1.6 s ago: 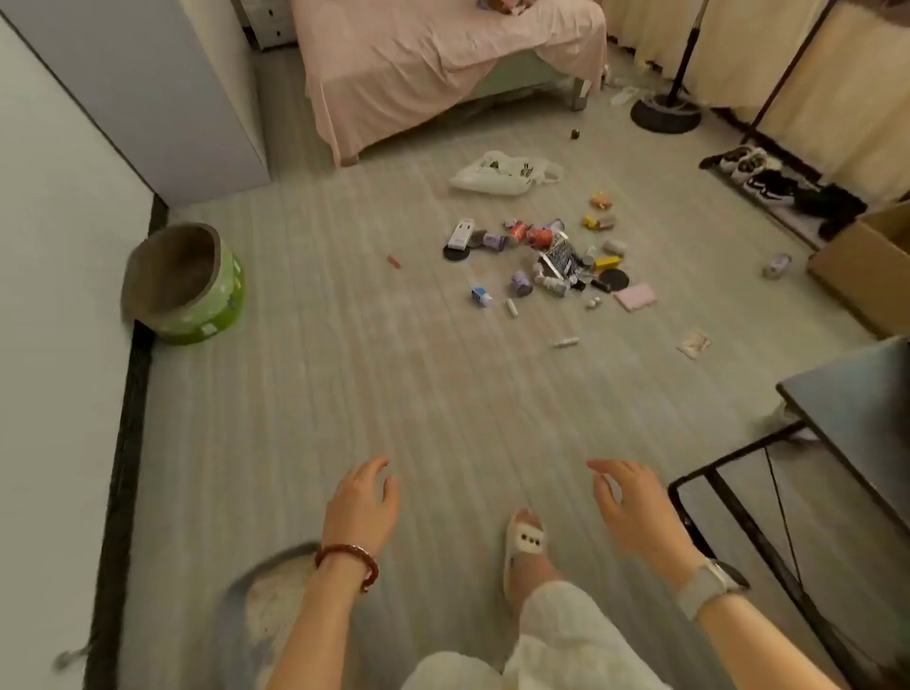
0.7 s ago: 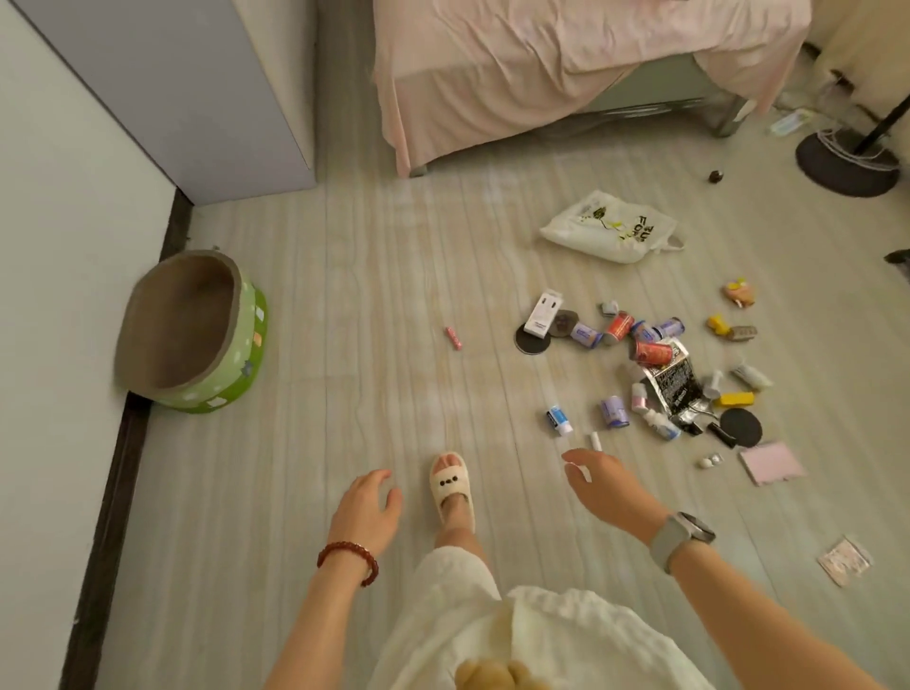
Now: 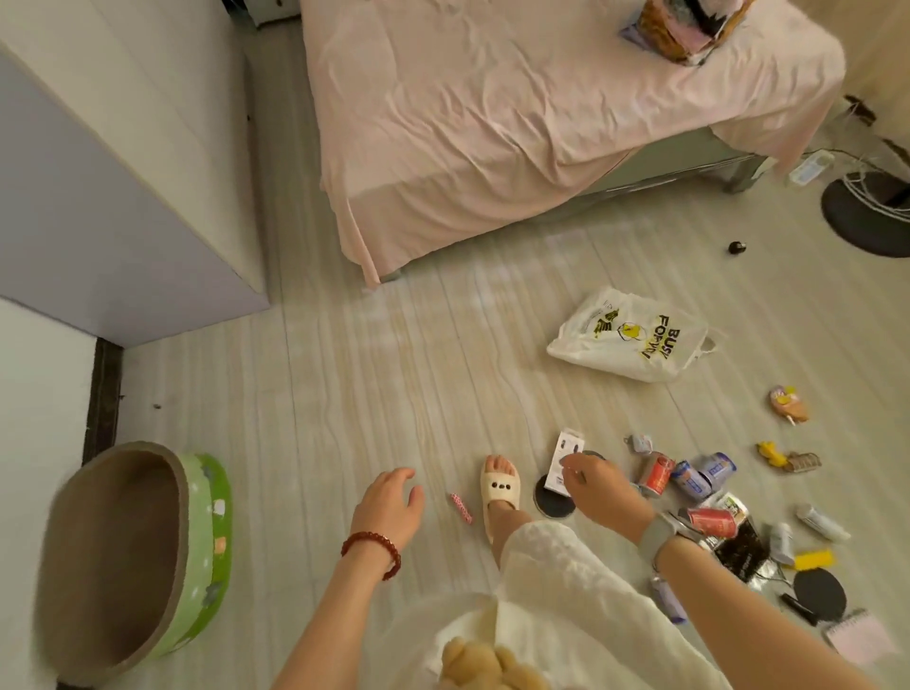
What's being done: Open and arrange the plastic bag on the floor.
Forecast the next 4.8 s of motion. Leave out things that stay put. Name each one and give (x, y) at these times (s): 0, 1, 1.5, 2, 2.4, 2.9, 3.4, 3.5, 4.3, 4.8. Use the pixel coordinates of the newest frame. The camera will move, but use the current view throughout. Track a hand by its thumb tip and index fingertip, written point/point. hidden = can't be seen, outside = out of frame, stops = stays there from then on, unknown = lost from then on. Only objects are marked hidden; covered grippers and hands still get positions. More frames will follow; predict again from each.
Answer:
white printed plastic bag: (630, 336) (630, 336) (630, 336) (630, 336) (648, 375) (691, 372) (647, 358) (643, 363) (693, 375) (651, 366)
left hand: (416, 480)/(412, 465) (587, 94)/(588, 103) (691, 205)/(693, 214) (704, 329)/(723, 337) (706, 371)/(729, 385) (760, 339)/(762, 342) (699, 351)/(705, 362) (696, 361)/(718, 380) (780, 341)/(768, 341) (745, 341)/(733, 345)
right hand: (569, 466)/(561, 462) (636, 163)/(637, 176) (666, 276)/(669, 289) (697, 371)/(715, 390) (711, 387)/(712, 392) (715, 387)/(721, 385) (650, 362)/(659, 364) (654, 363)/(660, 363) (656, 395)/(668, 396) (699, 386)/(698, 390)

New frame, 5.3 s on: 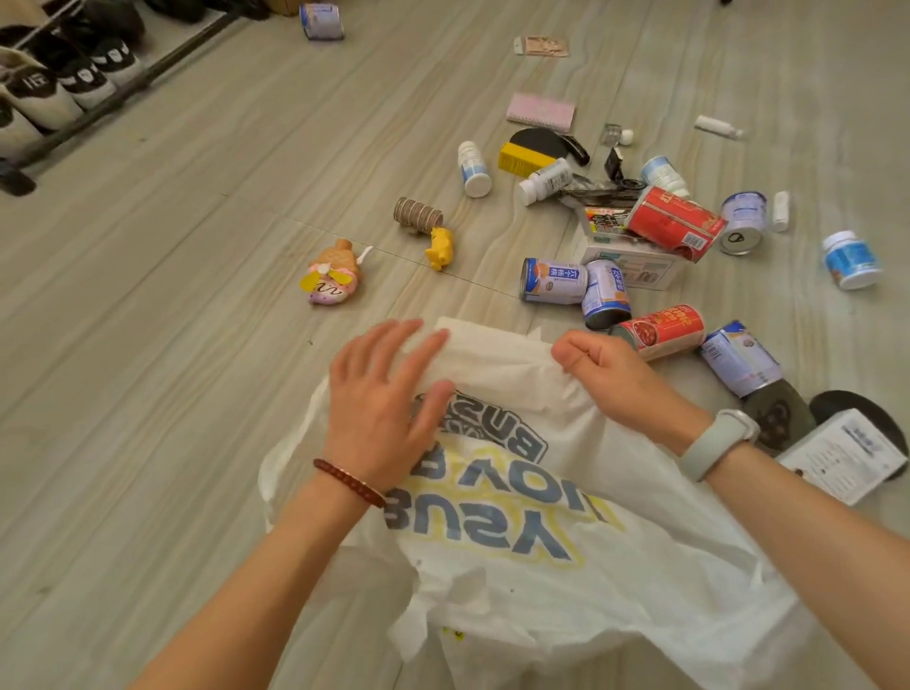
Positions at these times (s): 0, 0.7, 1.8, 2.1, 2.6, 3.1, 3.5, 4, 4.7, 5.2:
white printed plastic bag: (519, 498) (494, 392) (474, 429) (486, 473) (485, 487) (488, 506) (498, 509) (496, 503) (477, 534) (483, 518)
left hand: (448, 370)/(436, 327) (321, 324)/(334, 346) (422, 489)/(456, 428) (351, 538)/(374, 509) (508, 532)/(474, 450) (378, 518)/(384, 519) (437, 482)/(405, 495) (446, 480)/(392, 406) (456, 542)/(457, 538) (431, 492)/(463, 484)
right hand: (549, 342)/(557, 371) (561, 452)/(518, 455) (515, 371)/(495, 316) (604, 436)/(608, 418) (514, 493)/(485, 420) (601, 465)/(581, 427) (482, 483)/(479, 485) (554, 558)/(559, 560) (479, 422)/(486, 423) (500, 427)/(493, 425)

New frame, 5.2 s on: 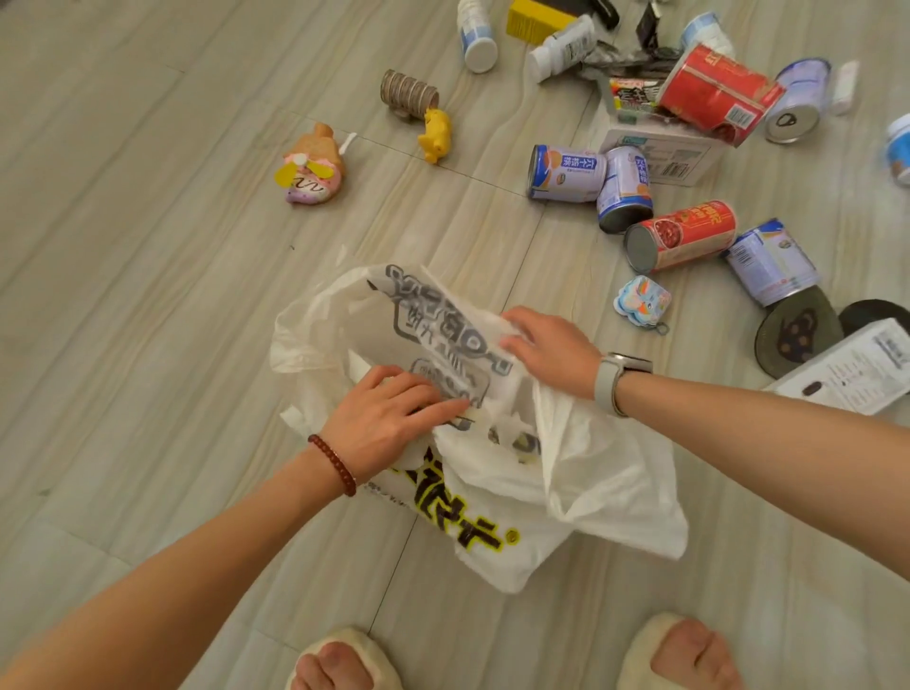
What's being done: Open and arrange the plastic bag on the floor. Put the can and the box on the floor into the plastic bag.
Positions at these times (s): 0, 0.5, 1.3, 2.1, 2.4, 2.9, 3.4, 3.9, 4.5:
white printed plastic bag: (476, 427) (492, 370) (448, 319) (483, 288) stops
small light blue cartoon case: (641, 302) (641, 302) (641, 302) (641, 302) (650, 301) (615, 200) (445, 293) (453, 295) (453, 295)
slim red can: (681, 235) (681, 235) (681, 235) (688, 231) (681, 231) (689, 231) (535, 147) (493, 215) (567, 177)
left hand: (423, 402)/(458, 395) (435, 406)/(451, 384) (415, 350)/(362, 300) (653, 275)/(635, 241) (678, 316)/(622, 278) (633, 225)/(590, 165) (436, 284)/(395, 241) (388, 288)/(360, 255) (530, 175)/(516, 124)
right hand: (499, 336)/(492, 335) (568, 294)/(568, 250) (552, 344)/(520, 307) (702, 259)/(682, 206) (677, 251)/(653, 205) (653, 266)/(655, 231) (474, 188)/(496, 162) (473, 260)/(467, 211) (603, 191)/(642, 179)

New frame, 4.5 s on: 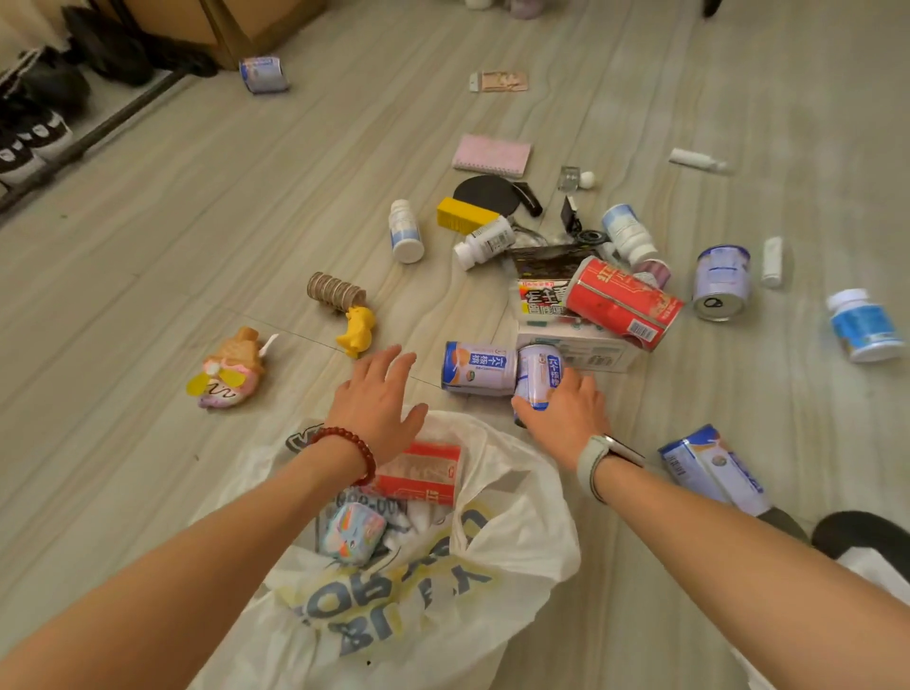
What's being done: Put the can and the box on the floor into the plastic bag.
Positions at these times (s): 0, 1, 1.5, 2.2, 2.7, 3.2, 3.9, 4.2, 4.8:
white printed plastic bag: (405, 548) (405, 548) (405, 548) (376, 546) (382, 553) (407, 541) (416, 492) (412, 480) (406, 484)
lavender and blue can: (478, 368) (363, 451) (305, 485) (329, 473) stops
lavender and blue can: (539, 378) (474, 485) (374, 519) (399, 483) stops
left hand: (425, 397)/(412, 343) (374, 492)/(362, 416) (320, 512)/(281, 464) (456, 642)/(429, 559) (441, 625)/(426, 561) (312, 406)/(311, 435) (316, 375)/(327, 389) (274, 332)/(292, 345) (339, 358)/(320, 326)
right hand: (514, 398)/(561, 378) (485, 519)/(479, 437) (411, 536)/(393, 483) (530, 551)/(493, 505) (470, 416)/(478, 436) (500, 401)/(492, 423) (507, 416)/(482, 362) (514, 343)/(521, 359) (515, 404)/(504, 350)

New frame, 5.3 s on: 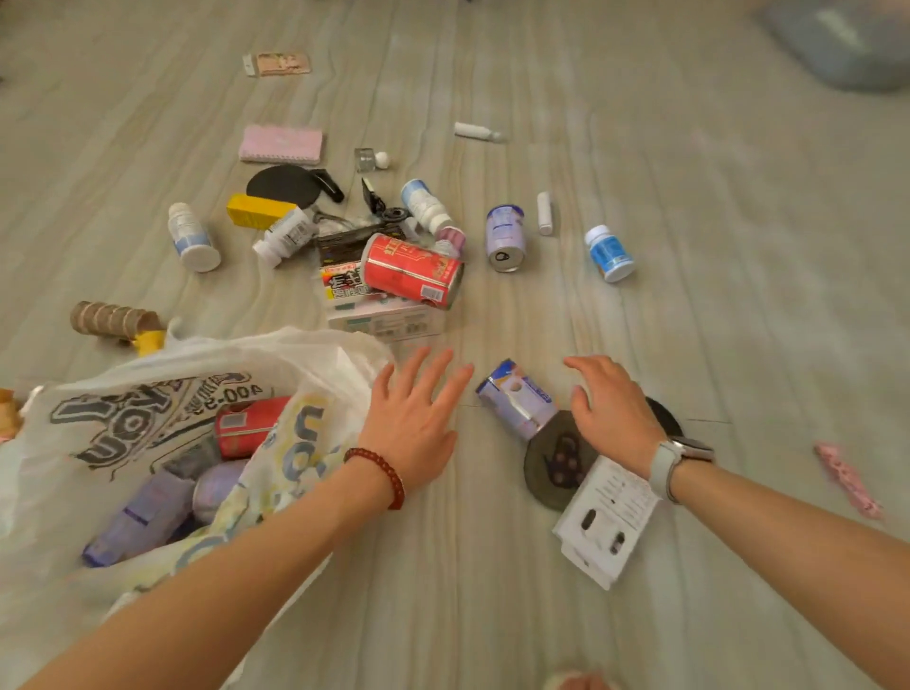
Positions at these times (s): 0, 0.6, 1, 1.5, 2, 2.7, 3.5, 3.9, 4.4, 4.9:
white printed plastic bag: (178, 484) (178, 484) (178, 484) (178, 484) (178, 484) (222, 496) (201, 516) (234, 500) (243, 467) (243, 467)
lavender and blue can: (518, 400) (508, 408) (481, 436) (378, 435) (167, 455) (149, 445) stops
flat white product box: (607, 518) (618, 506) (607, 536) (517, 482) (208, 407) (145, 401) (235, 492) stops
round black coaster: (657, 424) (657, 424) (657, 424) (657, 424) (657, 424) (657, 424) (657, 424) (657, 424) (657, 424) (638, 440)
left hand: (450, 439)/(464, 363) (508, 422)/(527, 377) (476, 474)/(487, 408) (404, 484)/(371, 386) (181, 476)/(128, 417) (64, 459)/(29, 451) (159, 431)/(142, 384) (314, 510)/(308, 486) (518, 416)/(514, 381) (551, 454)/(532, 409)
right hand: (576, 384)/(563, 356) (598, 543)/(576, 477) (571, 574)/(550, 495) (479, 473)/(498, 388) (159, 387)/(223, 261) (121, 444)/(156, 297) (290, 464)/(249, 434) (382, 462)/(368, 426) (601, 412)/(581, 380) (622, 434)/(628, 397)

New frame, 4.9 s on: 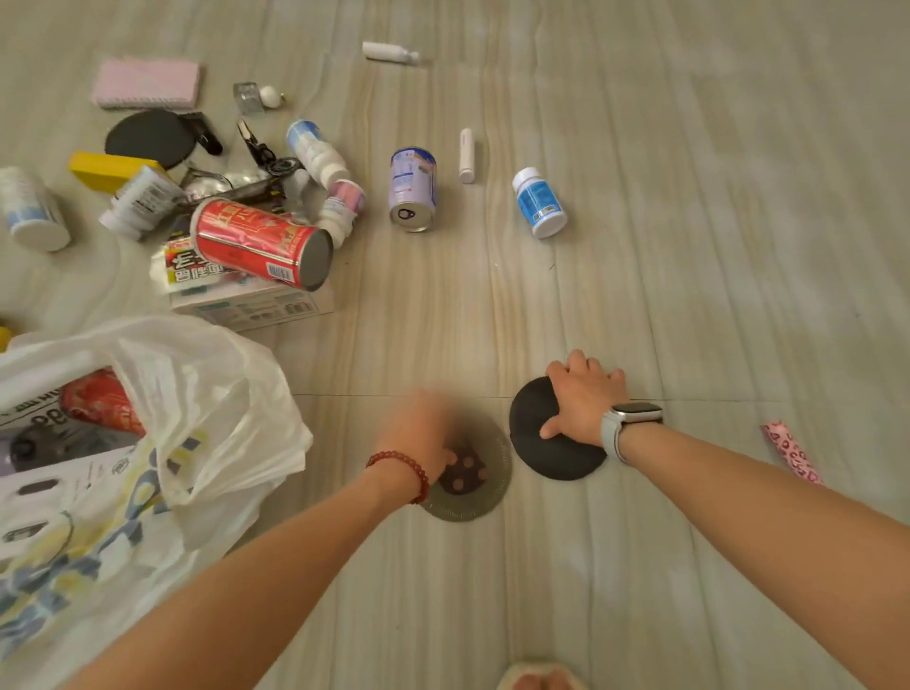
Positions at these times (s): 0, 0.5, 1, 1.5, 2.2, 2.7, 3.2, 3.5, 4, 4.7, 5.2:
white printed plastic bag: (128, 477) (128, 477) (128, 477) (128, 477) (128, 477) (128, 477) (128, 477) (128, 477) (128, 477) (99, 498) (94, 486)
round olive coaster with teapot print: (462, 467) (217, 392) outside hidden hidden hidden hidden hidden hidden hidden hidden
round black coaster: (559, 428) (352, 327) (14, 453) (8, 463) (8, 463) (8, 463) (8, 463) (8, 463) hidden hidden hidden
red can with white lid: (262, 243) (262, 243) (262, 243) (262, 243) (266, 211) (286, 155) (163, 6) (16, 129) outside outside (12, 434)
brown and red snack packet: (192, 249) (192, 249) (192, 249) (192, 249) (192, 249) (237, 209) outside outside outside outside outside
left hand: (456, 449)/(440, 397) (197, 335)/(209, 290) outside outside (157, 230)/(127, 234) (201, 208)/(188, 204) outside outside outside outside outside
right hand: (541, 422)/(554, 378) (345, 284)/(344, 267) (1, 419)/(5, 389) (27, 404)/(5, 368) (234, 230)/(253, 184) (253, 163)/(272, 115) (119, 7)/outside outside outside outside (28, 406)/(35, 332)

